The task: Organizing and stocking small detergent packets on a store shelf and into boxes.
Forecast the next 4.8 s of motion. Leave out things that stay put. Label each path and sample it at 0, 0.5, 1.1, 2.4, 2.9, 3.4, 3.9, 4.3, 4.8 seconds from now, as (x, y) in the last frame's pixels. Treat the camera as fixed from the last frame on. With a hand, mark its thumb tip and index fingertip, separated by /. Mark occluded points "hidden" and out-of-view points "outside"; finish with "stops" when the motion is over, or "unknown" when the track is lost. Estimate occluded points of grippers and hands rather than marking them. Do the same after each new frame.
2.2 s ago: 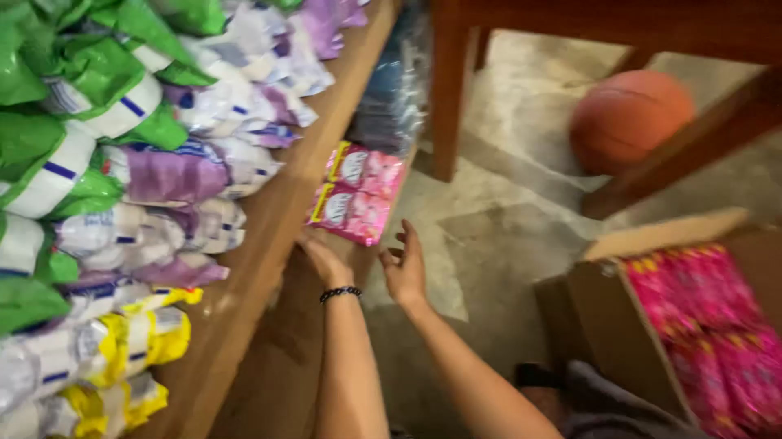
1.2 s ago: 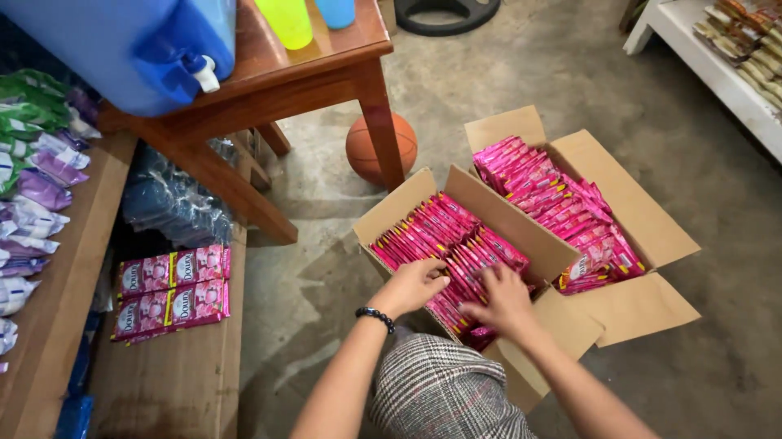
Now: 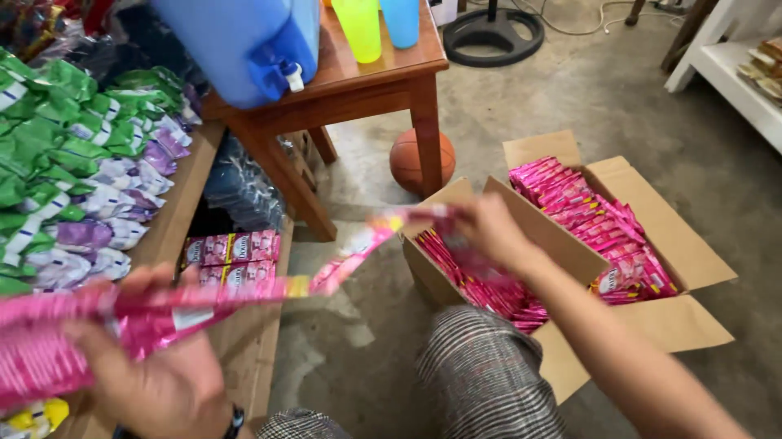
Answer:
pink Downy sachet strip: (287, 289) (290, 210) (284, 283) (359, 328) (363, 339) (361, 346) (356, 343) (363, 340) (346, 315)
left hand: (87, 331)/(125, 289) (258, 398)/(264, 376) (395, 314)/(332, 277) (287, 331)/(302, 298) (281, 322)/(298, 299) (239, 352)/(249, 323) (212, 381)/(220, 349) (195, 398)/(197, 377) (267, 330)/(265, 321)

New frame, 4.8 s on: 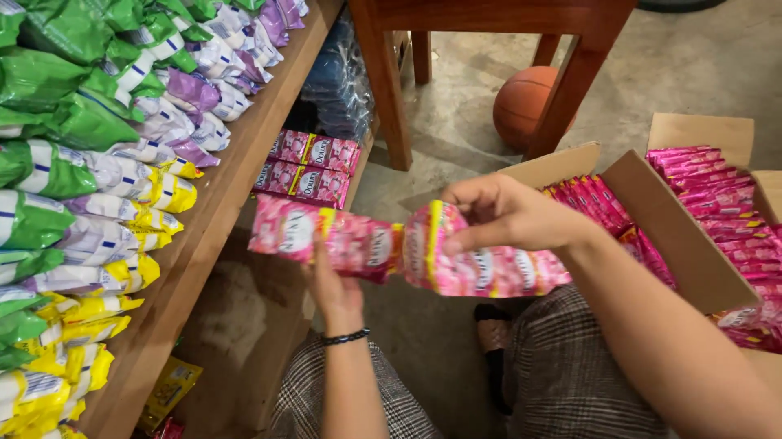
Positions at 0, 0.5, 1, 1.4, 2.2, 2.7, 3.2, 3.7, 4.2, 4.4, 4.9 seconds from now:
pink Downy sachet strip: (409, 250) (395, 253) (373, 243) (357, 244) (363, 254) (384, 270) (376, 261) (343, 251) (381, 232) (397, 239) (396, 247)
left hand: (313, 240)/(310, 229) (347, 242)/(335, 226) (361, 250)/(352, 231) (370, 252)/(346, 229) (308, 255)/(319, 232) (228, 285)/(238, 259) (242, 276)/(252, 252) (286, 251)/(291, 237) (364, 241)/(356, 223) (379, 249)/(374, 228) (381, 249)/(376, 221)
right hand: (452, 254)/(444, 247) (371, 231)/(360, 213) (338, 201)/(337, 186) (325, 205)/(326, 186) (374, 267)/(376, 247) (487, 278)/(480, 269) (479, 256)/(475, 255) (435, 260)/(406, 232) (399, 206)/(391, 193) (385, 205)/(377, 186) (373, 206)/(368, 183)

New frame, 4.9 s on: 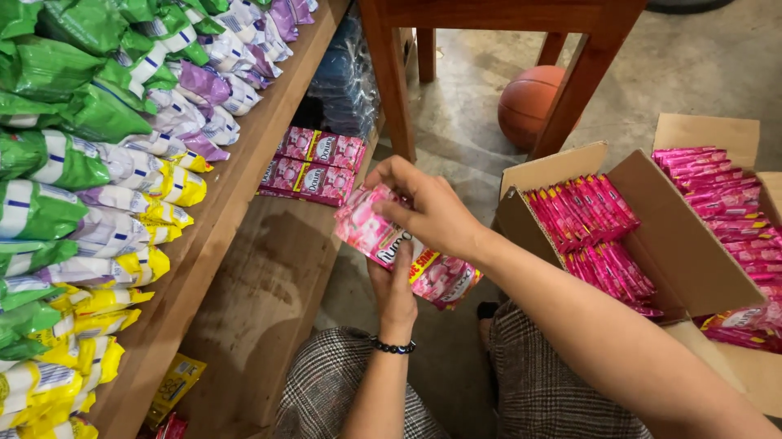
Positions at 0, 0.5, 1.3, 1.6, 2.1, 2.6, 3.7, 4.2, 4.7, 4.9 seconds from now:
pink Downy sachet strip: (403, 246) (402, 238) (387, 255) (358, 260) (316, 259) (311, 272) (319, 247) (326, 230) stops
left hand: (387, 249)/(382, 221) (397, 241)/(377, 215) (351, 245)/(366, 224) (305, 248)/(317, 226) (263, 263)/(275, 238) (265, 265)/(277, 250) (281, 250)/(282, 252) (289, 233)/(287, 236) (292, 221)/(286, 224) (292, 223)/(285, 224)
right hand: (381, 205)/(376, 182) (393, 199)/(389, 164) (394, 256)/(395, 205) (408, 282)/(406, 245) (366, 251)/(376, 236) (350, 273)/(361, 258) (340, 241)/(353, 231) (345, 234)/(353, 223) (343, 233)/(350, 216) (341, 238)/(348, 213)

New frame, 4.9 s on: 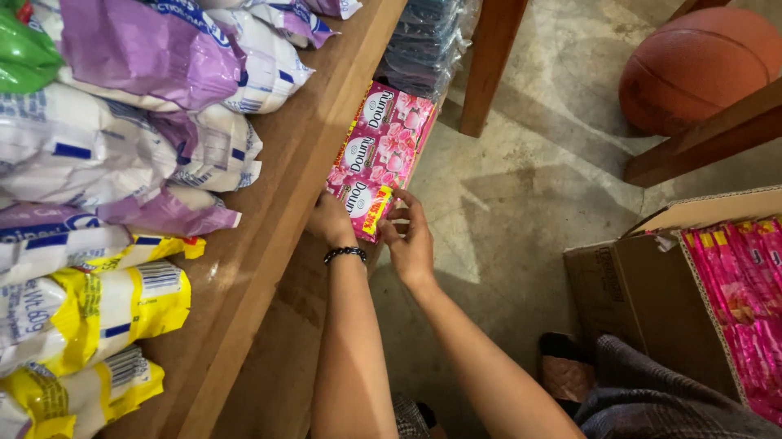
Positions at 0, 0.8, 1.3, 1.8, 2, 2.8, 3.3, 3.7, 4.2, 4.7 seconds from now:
pink Downy sachet strip: (360, 204) (327, 182) stops
pink Downy sachet strip: hidden hidden (709, 256) (663, 235) (745, 230) (698, 260) (557, 260) (523, 414) (493, 346) (447, 324)
left hand: (317, 186)/(308, 184) (496, 216)/(445, 166) (707, 276)/(714, 258) (643, 261)/(658, 241) (772, 279)/(772, 171) (534, 349)/(533, 251) (385, 259)/(385, 244) (397, 301)/(410, 262) (419, 304)/(433, 261) (431, 289)/(426, 269)
right hand: (383, 225)/(396, 192) (448, 119)/(471, 68) (752, 227)/(743, 204) (673, 271)/(673, 253) (777, 229)/outside unknown

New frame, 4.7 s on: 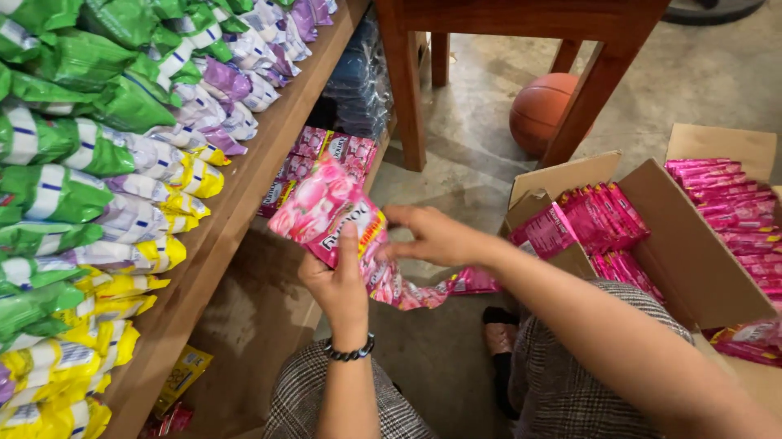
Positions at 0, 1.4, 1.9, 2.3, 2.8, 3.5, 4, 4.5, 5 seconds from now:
pink Downy sachet strip: (367, 256) (315, 346) (372, 332) (251, 325) (376, 207) (399, 220) (315, 239) (359, 229) (379, 203)
right hand: (381, 258)/(369, 223) (278, 343)/(262, 323) outside/(115, 422) (369, 277)/(364, 267) (394, 220)/(370, 193) (410, 210)/(400, 208) (471, 311)/(462, 297) (505, 261)/(474, 246) (456, 197)/(436, 163)

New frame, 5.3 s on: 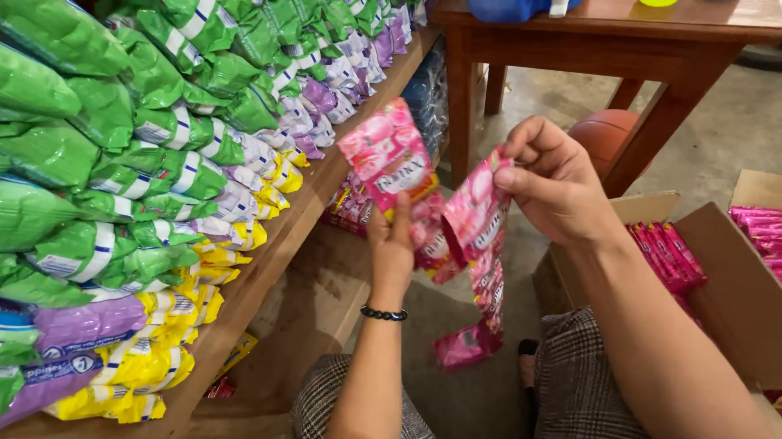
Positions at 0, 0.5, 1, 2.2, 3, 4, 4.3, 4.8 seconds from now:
pink Downy sachet strip: (440, 226) (466, 222) (455, 227) (419, 223) (337, 236) (387, 239) (435, 221) (452, 214)
left hand: (401, 196)/(408, 185) (443, 219)/(457, 201) (452, 218)/(454, 209) (418, 213)/(425, 212) (294, 216)/(294, 203) (334, 200)/(335, 191) (388, 198)/(387, 190) (425, 214)/(427, 200)
right hand: (506, 176)/(518, 159) (490, 157)/(494, 121) (486, 159)/(497, 118) (433, 231)/(424, 203) (483, 333)/(474, 323) (514, 233)/(501, 233) (531, 191)/(508, 163) (468, 165)/(465, 145)

